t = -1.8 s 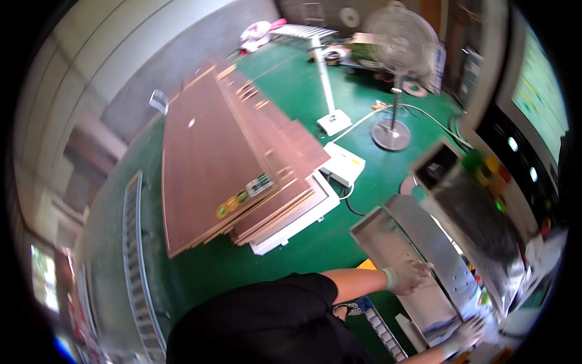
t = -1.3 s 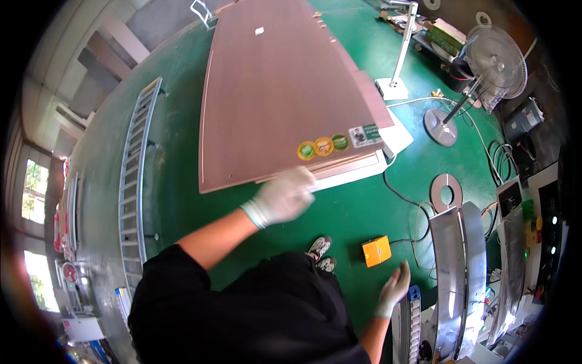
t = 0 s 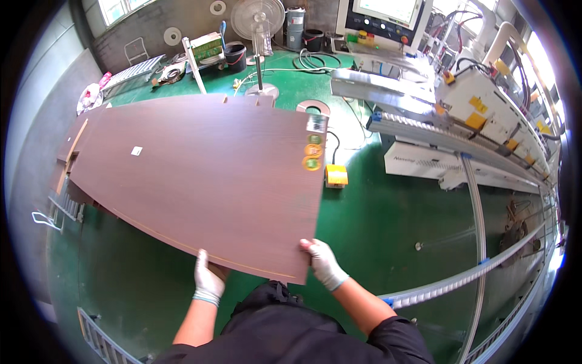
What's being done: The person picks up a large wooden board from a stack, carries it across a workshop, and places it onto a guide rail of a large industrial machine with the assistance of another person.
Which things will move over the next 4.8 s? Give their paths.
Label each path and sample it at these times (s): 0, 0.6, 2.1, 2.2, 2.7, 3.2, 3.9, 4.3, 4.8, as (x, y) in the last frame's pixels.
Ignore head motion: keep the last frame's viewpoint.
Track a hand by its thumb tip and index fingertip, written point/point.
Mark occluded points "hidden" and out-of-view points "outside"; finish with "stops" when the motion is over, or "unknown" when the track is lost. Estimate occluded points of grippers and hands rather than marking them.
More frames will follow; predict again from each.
large brown wooden board with stickers: (186, 168) (198, 222) (364, 253) (384, 262) (401, 253) (397, 238) (398, 245) (384, 235) (388, 237)
left hand: (202, 249)/(215, 244) (184, 260)/(193, 254) (273, 238)/(285, 238) (295, 244)/(305, 243) (349, 249)/(354, 249) (337, 317)/(349, 312) (332, 200)/(332, 207) (339, 197)/(337, 203) (340, 195)/(336, 199)
right hand: (301, 241)/(299, 246) (388, 316)/(377, 313) outside outside outside outside outside outside unknown

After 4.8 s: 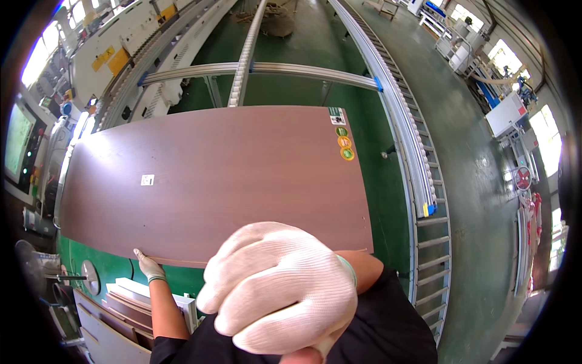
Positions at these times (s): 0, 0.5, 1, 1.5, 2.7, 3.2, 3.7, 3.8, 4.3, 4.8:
large brown wooden board with stickers: (195, 180) (196, 180) (198, 178) (201, 179) (174, 189) (176, 188) (168, 180) (164, 177) (152, 180) (155, 180)
left hand: (133, 248)/(143, 246) (132, 249)/(142, 245) (133, 248)/(144, 245) (135, 247)/(145, 242) (136, 245)/(145, 251) (137, 244)/(144, 248) (133, 234)/(122, 227) (127, 226)/(114, 220) (118, 223)/(105, 219) (117, 223)/(105, 219)
right hand: outside/(251, 335) outside/(275, 358) outside/(278, 349) outside/(294, 340) (373, 210)/(363, 215) (364, 211)/(362, 213) (260, 194)/(268, 175) (246, 191)/(254, 172) (244, 188)/(250, 171) unknown

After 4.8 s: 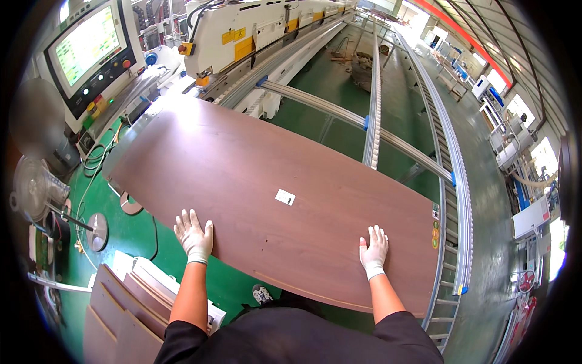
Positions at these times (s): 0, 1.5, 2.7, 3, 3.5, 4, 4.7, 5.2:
large brown wooden board with stickers: (277, 200) (280, 201) (278, 200) (279, 200) (263, 200) (252, 202) (228, 190) (252, 188)
brown wooden board with notched corner: (123, 339) (123, 339) (123, 339) (123, 339) (123, 339) (123, 339) outside outside
left hand: (209, 223)/(190, 211) (197, 225)/(192, 216) (199, 225)/(197, 218) (200, 225)/(198, 218) (207, 220)/(203, 214) (198, 252)/(194, 250) (210, 355)/(182, 360) (189, 363)/outside

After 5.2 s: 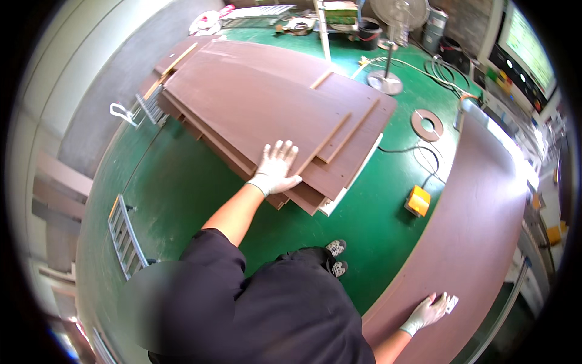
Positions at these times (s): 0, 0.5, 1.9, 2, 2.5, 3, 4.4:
large brown wooden board with stickers: (459, 268) (448, 281) (451, 287) (451, 286) (450, 287) (432, 285) (451, 284)
brown wooden board with notched corner: (250, 96) (258, 89) hidden hidden (477, 100) stops
left hand: (298, 178)/(293, 147) (288, 165)/(282, 136) (459, 187)/(464, 172) stops
right hand: (436, 295)/(446, 294) (430, 294)/(440, 293) outside stops

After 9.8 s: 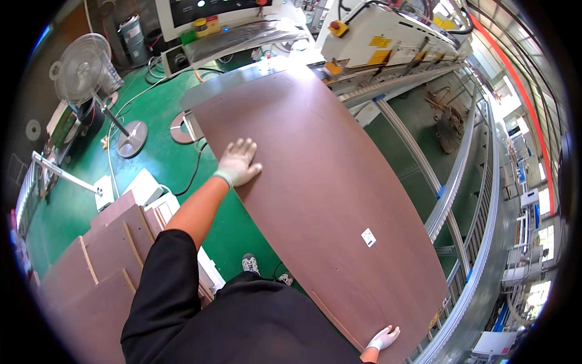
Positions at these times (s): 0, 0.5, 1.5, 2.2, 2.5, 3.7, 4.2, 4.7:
large brown wooden board with stickers: (336, 214) (302, 176) (333, 145) (320, 142) (311, 129) (377, 168) (393, 124) (393, 124)
brown wooden board with notched corner: (82, 305) (82, 305) (82, 305) (82, 305) (82, 305) (82, 305) (82, 305) (109, 335)
left hand: (257, 166)/(250, 143) (207, 123)/(198, 107) (197, 125)/(198, 109) (198, 123)/(200, 107) (203, 122)/(205, 106) (254, 90)/(249, 80) (258, 213)/(245, 200) (173, 355)/(179, 350)
right hand: (390, 327)/(397, 327) (364, 332)/(356, 324) (359, 337)/(350, 324) (356, 328)/(347, 312) (361, 324)/(351, 310) (411, 267)/(402, 260) (293, 187)/(283, 195) (242, 289)/(240, 288)

